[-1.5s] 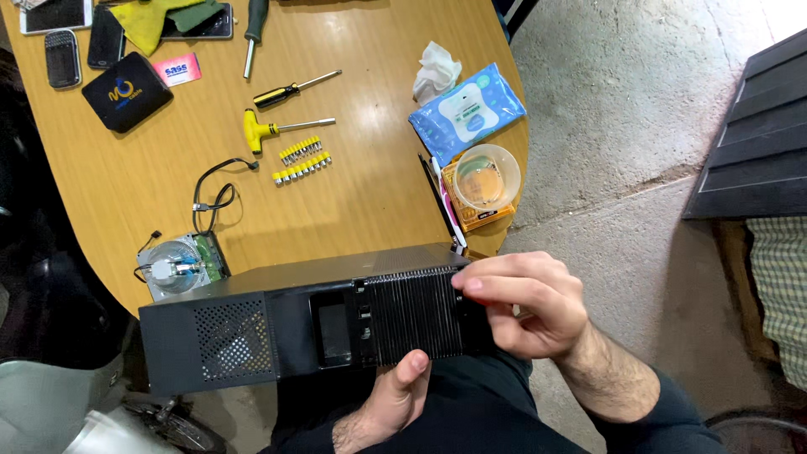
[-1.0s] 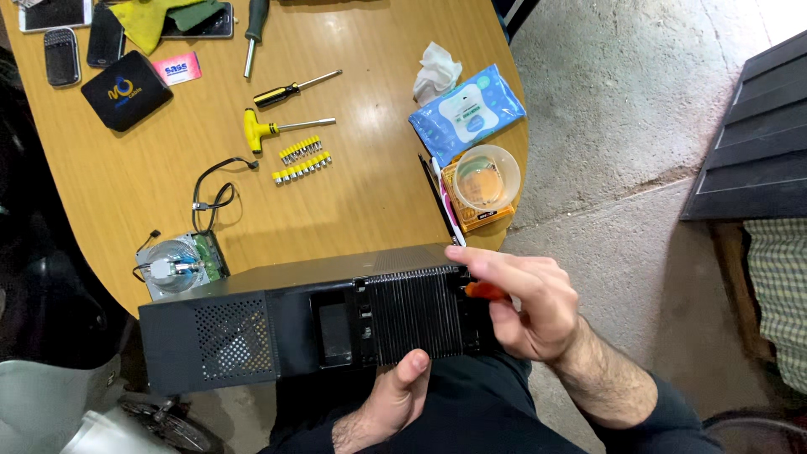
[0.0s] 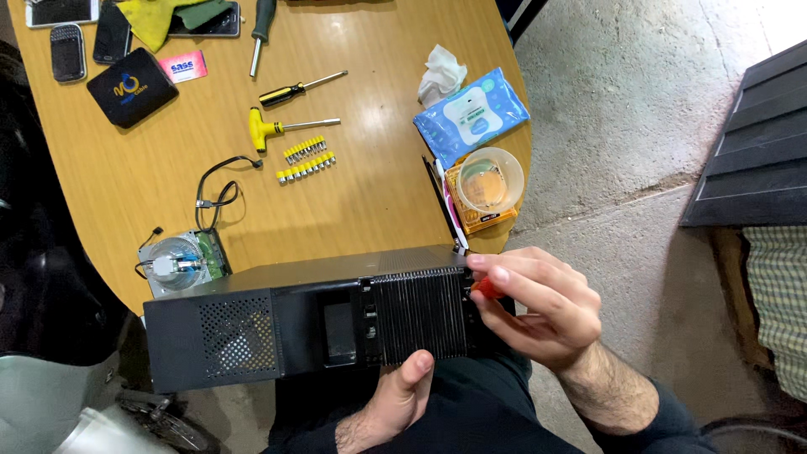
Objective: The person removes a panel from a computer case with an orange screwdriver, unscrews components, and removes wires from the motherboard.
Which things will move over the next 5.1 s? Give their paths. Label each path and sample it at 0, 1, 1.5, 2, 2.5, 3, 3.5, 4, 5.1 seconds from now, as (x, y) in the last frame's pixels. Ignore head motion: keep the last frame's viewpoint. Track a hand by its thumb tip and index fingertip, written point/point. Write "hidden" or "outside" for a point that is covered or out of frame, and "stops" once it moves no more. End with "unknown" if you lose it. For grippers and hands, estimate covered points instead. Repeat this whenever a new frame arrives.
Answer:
black computer case: (328, 325) (332, 324) (332, 324) (332, 324) (332, 324) (332, 324) (341, 319) (335, 268) (338, 222)
orange screwdriver: (485, 288) (510, 281) (497, 309) (517, 233) (527, 196) (538, 264) hidden hidden hidden
left hand: (423, 355)/(403, 310) (441, 408)/(409, 412) (421, 362)/(416, 354) (466, 384)/(475, 362) (458, 388)/(457, 364) (271, 453)/(274, 419) (174, 392)/(164, 285) (159, 324)/(172, 256) (213, 217)/(206, 212)
right hand: (475, 289)/(493, 275) (524, 287)/(559, 235) (516, 315)/(550, 270) (489, 389)/(477, 377) (507, 190)/(513, 189) (533, 322)/(510, 245) (496, 349)/(513, 245) (480, 241)/(478, 167) (371, 351)/(373, 344)

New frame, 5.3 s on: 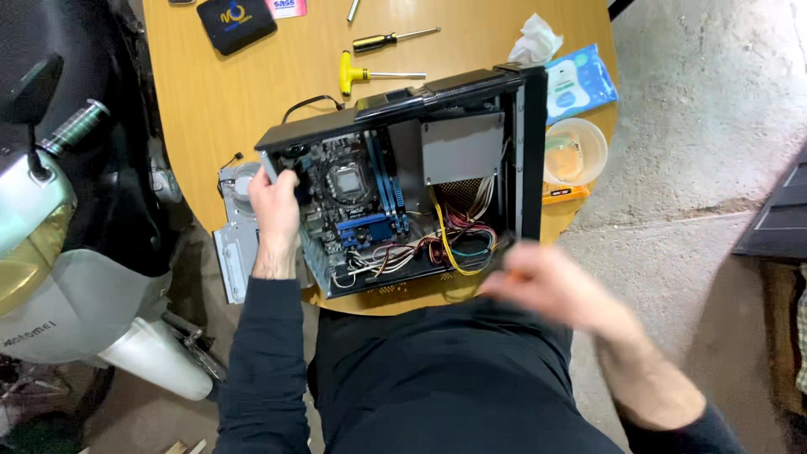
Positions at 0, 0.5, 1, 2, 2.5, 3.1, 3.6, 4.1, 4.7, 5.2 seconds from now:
black computer case: (410, 183) (428, 240) (434, 241) (421, 226) (421, 226) (421, 226) (421, 226) (421, 226) (421, 226) (428, 230)
orange screwdriver: (514, 274) (580, 217) (571, 224) (400, 270) (387, 303) (505, 242) (494, 225) (458, 244) hidden hidden
grey power supply with cables: (462, 149) (462, 149) (462, 149) (462, 149) (462, 149) (462, 149) (465, 184) (471, 186) stops
black plastic strips: (501, 250) (577, 192) (566, 202) (381, 249) (235, 254) (256, 261) stops
left hand: (293, 182)/(293, 173) (320, 224)/(317, 211) (328, 232)/(301, 177) (391, 259)/(392, 264) (250, 261)/(237, 258) (361, 265)/(355, 265) (460, 222)/(451, 160) (457, 220)/(461, 159) (457, 227)/(462, 166) (469, 155)/(484, 160)
right hand: (490, 282)/(517, 289) (556, 195)/(550, 202) (551, 201)/(548, 216) (392, 265)/(413, 279) (371, 316)/(366, 297) (494, 252)/(496, 233) (486, 233)/(485, 208) (462, 260)/(464, 243) (487, 188)/(492, 211) (474, 207)/(494, 207)

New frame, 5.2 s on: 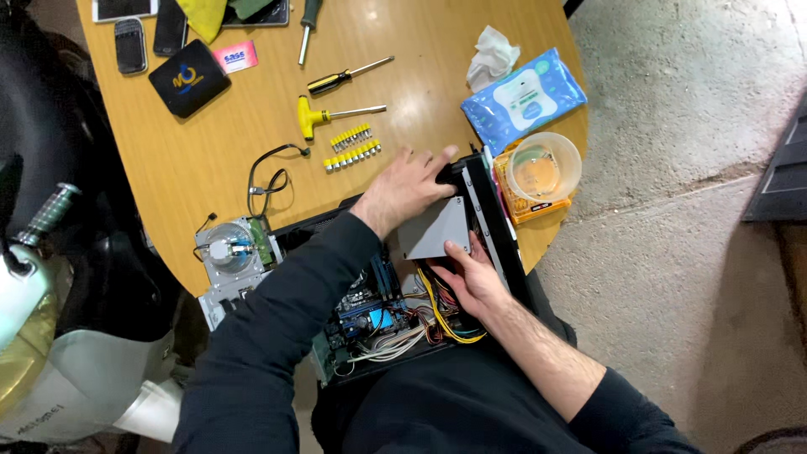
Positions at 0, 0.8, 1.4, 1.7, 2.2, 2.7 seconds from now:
grey power supply with cables: (435, 230) (423, 249) (429, 249) (461, 247) (531, 228) (607, 211)
left hand: (431, 187)/(446, 191) (427, 180)/(455, 183) (377, 233)/(386, 202) (434, 312)/(428, 262) (433, 328)/(419, 299) (394, 323)/(389, 313)
right hand: (444, 240)/(469, 231) (430, 257)/(456, 236) (447, 263)/(456, 231) (489, 254)/(484, 229) (584, 257)/(544, 208) (677, 287)/(629, 168)

